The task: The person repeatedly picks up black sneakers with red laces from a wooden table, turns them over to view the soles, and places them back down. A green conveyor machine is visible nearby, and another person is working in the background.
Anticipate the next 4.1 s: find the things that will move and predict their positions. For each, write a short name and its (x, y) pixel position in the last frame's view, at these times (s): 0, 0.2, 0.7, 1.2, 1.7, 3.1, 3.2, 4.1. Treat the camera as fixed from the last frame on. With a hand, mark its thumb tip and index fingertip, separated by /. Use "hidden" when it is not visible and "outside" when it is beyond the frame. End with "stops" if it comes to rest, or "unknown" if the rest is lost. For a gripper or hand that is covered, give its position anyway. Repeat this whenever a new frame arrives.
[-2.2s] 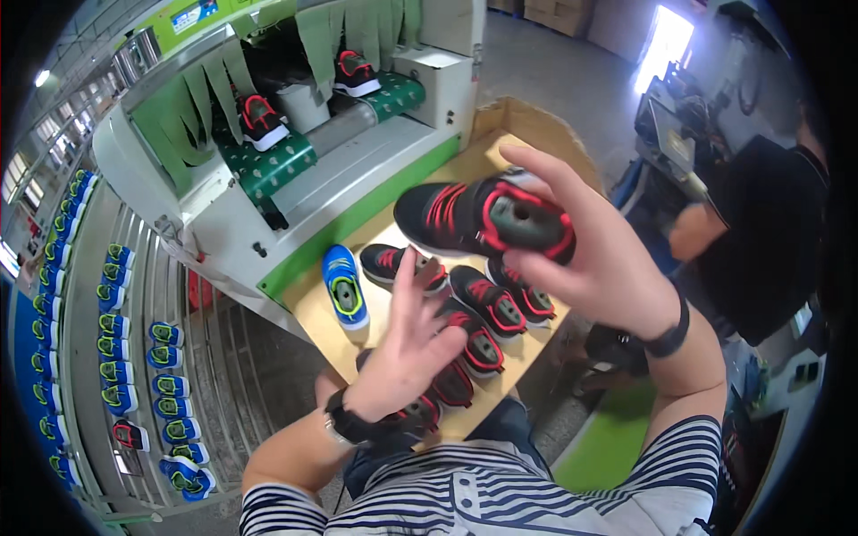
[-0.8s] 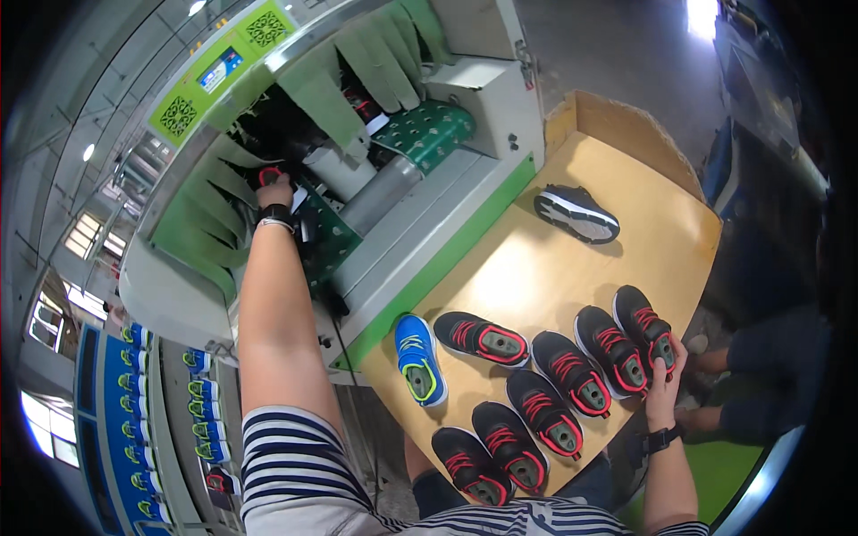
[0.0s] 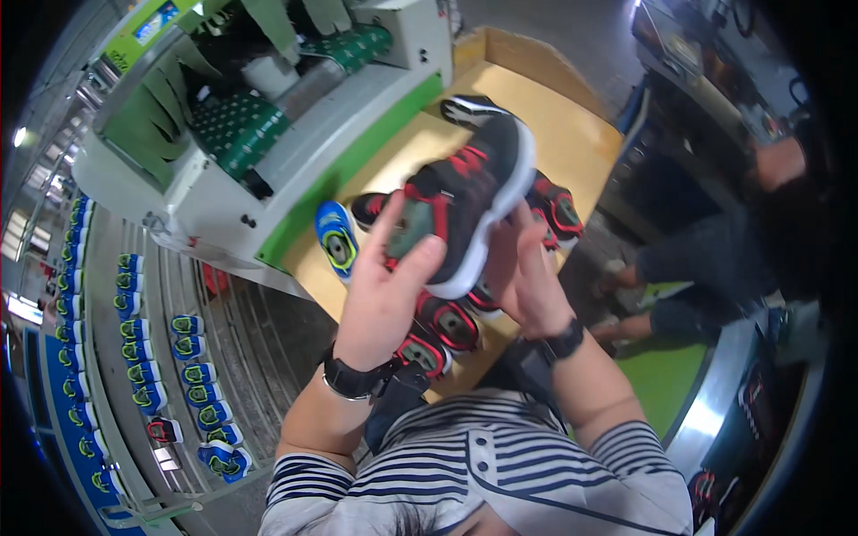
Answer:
black sneaker with red laces: (463, 201) (531, 250) (547, 271) (542, 283) (549, 274) (481, 244) (436, 216) hidden
left hand: (438, 240)/(419, 189) (449, 280)/(435, 227) (484, 296)/(505, 289) (490, 293)/(505, 292) (500, 297)/(509, 289) (493, 303)/(448, 184) (449, 248)/(405, 175) (236, 95)/(241, 92)
right hand: (535, 217)/(484, 185) (584, 216)/(523, 196) (615, 245)/(577, 191) (606, 257)/(565, 201) (623, 245)/(553, 209) (528, 202)/(481, 189) (481, 195)/(455, 179) (568, 266)/(565, 245)

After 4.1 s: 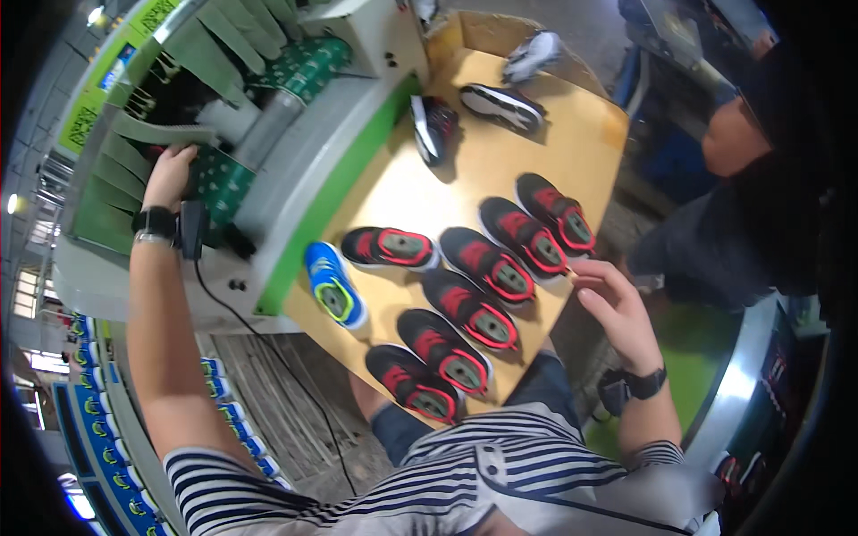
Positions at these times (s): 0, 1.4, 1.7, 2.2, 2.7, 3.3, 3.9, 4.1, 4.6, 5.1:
black sneaker with red laces: (555, 213) (555, 213) (555, 213) (541, 150) (268, 58) (253, 60) (253, 60) (253, 60) (253, 60) hidden
black sneaker with red laces: (433, 130) (454, 203) (395, 209) (200, 168) (190, 162) (175, 159) (175, 159) (175, 159) hidden hidden
black sneaker with red laces: hidden hidden hidden hidden hidden (406, 91) (511, 98) (546, 115) (199, 172) (195, 169)
black sneaker with red laces: (523, 237) (523, 237) (523, 237) (523, 237) (523, 237) (523, 237) (523, 237) (523, 237) (521, 234) (290, 28)
left hand: (193, 145)/(199, 138) (383, 155)/(410, 169) (401, 228)/(385, 198) (183, 140)/(168, 143) (185, 138)/(161, 143) (379, 260)/(352, 221) (389, 275)/(354, 234) (427, 251)/(381, 206) (193, 157)/(179, 153) (232, 176)/(181, 173)
right hand: (581, 298)/(576, 271) (497, 277)/(516, 188) (429, 319)/(435, 239) (559, 164)/(567, 124) (288, 82)/(273, 43) (618, 216)/(609, 181) (514, 109)/(545, 87) (549, 160)/(580, 106) (535, 269)/(544, 223) (298, 47)/(298, 6)

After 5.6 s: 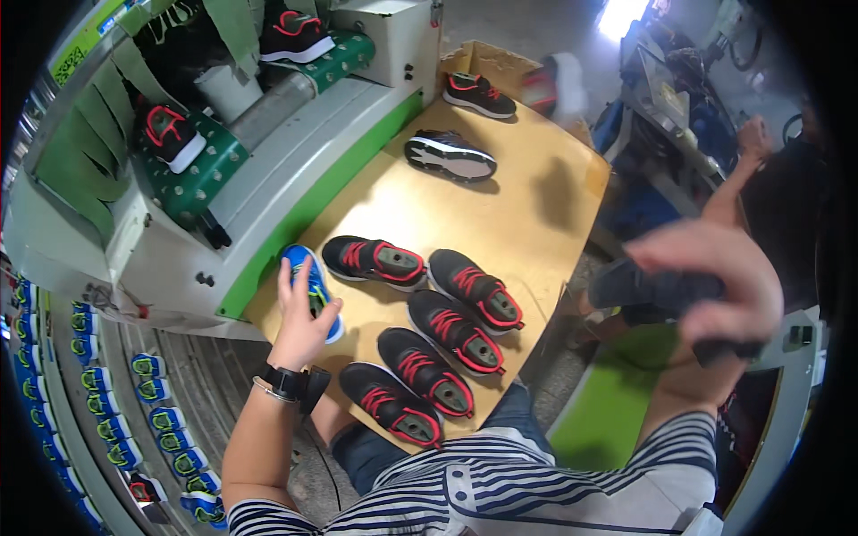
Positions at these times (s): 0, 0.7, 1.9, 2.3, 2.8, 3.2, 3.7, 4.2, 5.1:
black sneaker with red laces: (450, 157) (409, 163) (165, 135) (160, 137) (160, 137) (160, 137) (160, 137) (160, 137) hidden
black sneaker with red laces: (475, 289) (475, 289) (475, 220) (290, 39) (281, 37) (281, 37) (281, 37) hidden hidden
black sneaker with red laces: hidden (439, 135) (439, 135) (439, 135) (456, 160) (531, 269) (456, 299) (479, 317) (479, 317)
black sneaker with red laces: hidden hidden hidden hidden hidden hidden (418, 160) (418, 160) (547, 258)
left hand: (332, 303)/(307, 259) (317, 298)/(304, 266) (189, 121)/(146, 135) (346, 305)/(333, 264) (339, 299)/(337, 262) (357, 267)/(358, 231) (478, 382)/(438, 296) (345, 273)/(325, 244) (351, 272)/(336, 246)
right hand: (679, 342)/(651, 261) (431, 188)/(446, 166) (514, 211)/(509, 179) (317, 56)/(321, 11) (480, 187)/(483, 159) (585, 307)/(591, 269) (489, 373)/(499, 288) (510, 304)/(507, 280) (529, 217)/(523, 198)

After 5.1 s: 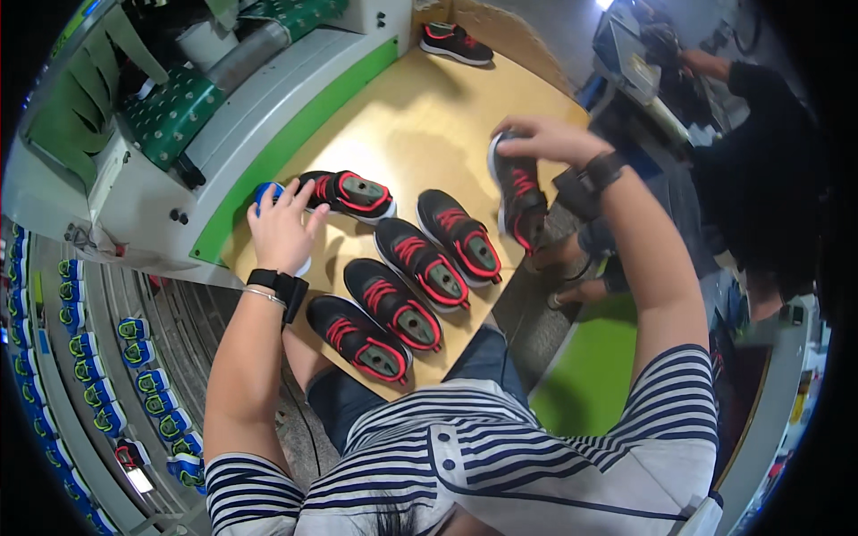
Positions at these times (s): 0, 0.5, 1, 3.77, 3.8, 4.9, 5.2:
black sneaker with red laces: (459, 236) (459, 236) (459, 236) (459, 236) (459, 236) (444, 254) (448, 250)
black sneaker with red laces: (519, 188) (484, 209) (480, 221) outside stops
black sneaker with red laces: (456, 44) (456, 44) (456, 44) (141, 97) (142, 93) (153, 50) hidden
black sneaker with red laces: hidden hidden (377, 93) (377, 93) (377, 93) (266, 63) (168, 97)
left hand: (322, 209)/(308, 184) (322, 206)/(308, 183) (276, 175)/(288, 171) (154, 73)/(123, 92) (154, 72)/(118, 93) (249, 87)/(270, 67) (180, 90)/(175, 99)
right hand: (501, 148)/(497, 133) (493, 241)/(488, 190) (481, 252)/(485, 205) (359, 66)/(330, 40) (405, 100)/(367, 77) (447, 297)/(445, 243) (459, 278)/(474, 218)

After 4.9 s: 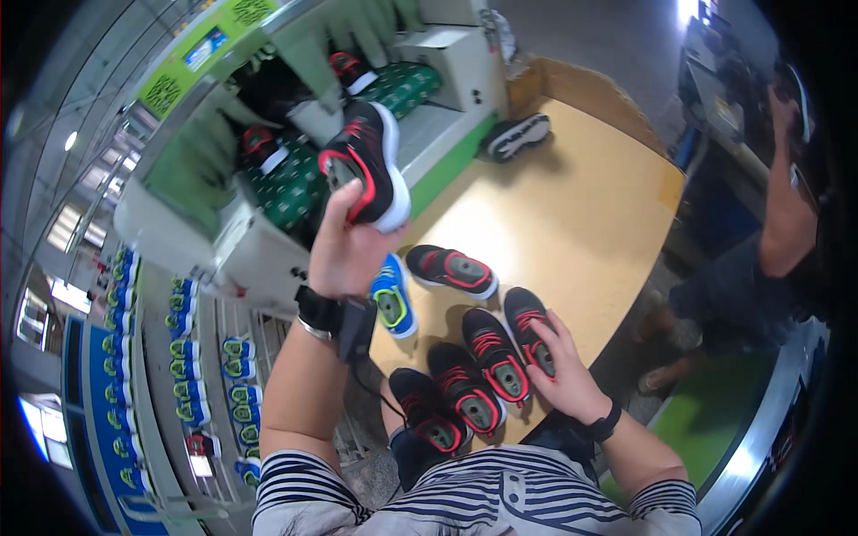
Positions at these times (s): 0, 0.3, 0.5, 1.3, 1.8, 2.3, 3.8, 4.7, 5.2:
black sneaker with red laces: (532, 332) (537, 328) (544, 230) (363, 72) (363, 72) (363, 72) (363, 72) hidden hidden
black sneaker with red laces: (366, 166) (284, 177) (287, 175) (265, 164) (265, 164) (265, 164) (265, 164) hidden hidden
black sneaker with red laces: (517, 137) (517, 137) (517, 137) (496, 146) (540, 229) (489, 337) (537, 335) (541, 326) (389, 54)
black sneaker with red laces: hidden hidden hidden hidden (542, 135) (542, 135) (589, 149) (279, 177) (270, 167)
left hand: (354, 187)/(372, 163) (294, 173)/(291, 175) (271, 166)/(297, 169) (367, 303)/(355, 268) (381, 344)/(371, 313) (492, 374)/(460, 302) (487, 414)/(483, 356) (323, 185)/(246, 179) (374, 217)/(310, 183)
right hand: (532, 371)/(535, 322) (545, 355)/(564, 298) (563, 252)/(585, 192) (510, 161)/(512, 128) (552, 267)/(575, 193) (549, 354)/(564, 282) (594, 167)/(610, 154) (550, 364)/(569, 314) (400, 75)/(386, 37)

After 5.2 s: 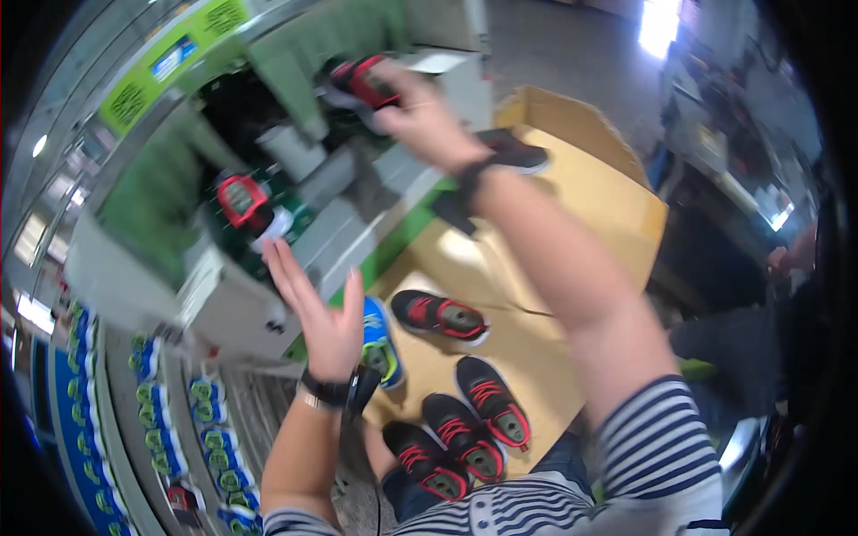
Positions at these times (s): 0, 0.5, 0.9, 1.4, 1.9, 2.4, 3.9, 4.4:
black sneaker with red laces: (362, 83) (327, 110) hidden hidden hidden hidden hidden hidden
black sneaker with red laces: (509, 150) (488, 219) (523, 361) (526, 361) (528, 378) (548, 362) (545, 338) (523, 354)
left hand: (351, 274)/(277, 238) (377, 355)/(366, 319) (382, 342)/(357, 308) (482, 457)/(464, 416) (483, 457)/(463, 418) (485, 457)/(466, 419) (491, 452)/(486, 427) (502, 447)/(513, 431)
right hand: (377, 109)/(365, 65) (475, 215)/(478, 209) (516, 387)/(500, 357) (529, 416)/(548, 383) (533, 431)/(553, 414) (542, 422)/(574, 389) (567, 386)/(568, 344) (527, 440)/(561, 375)

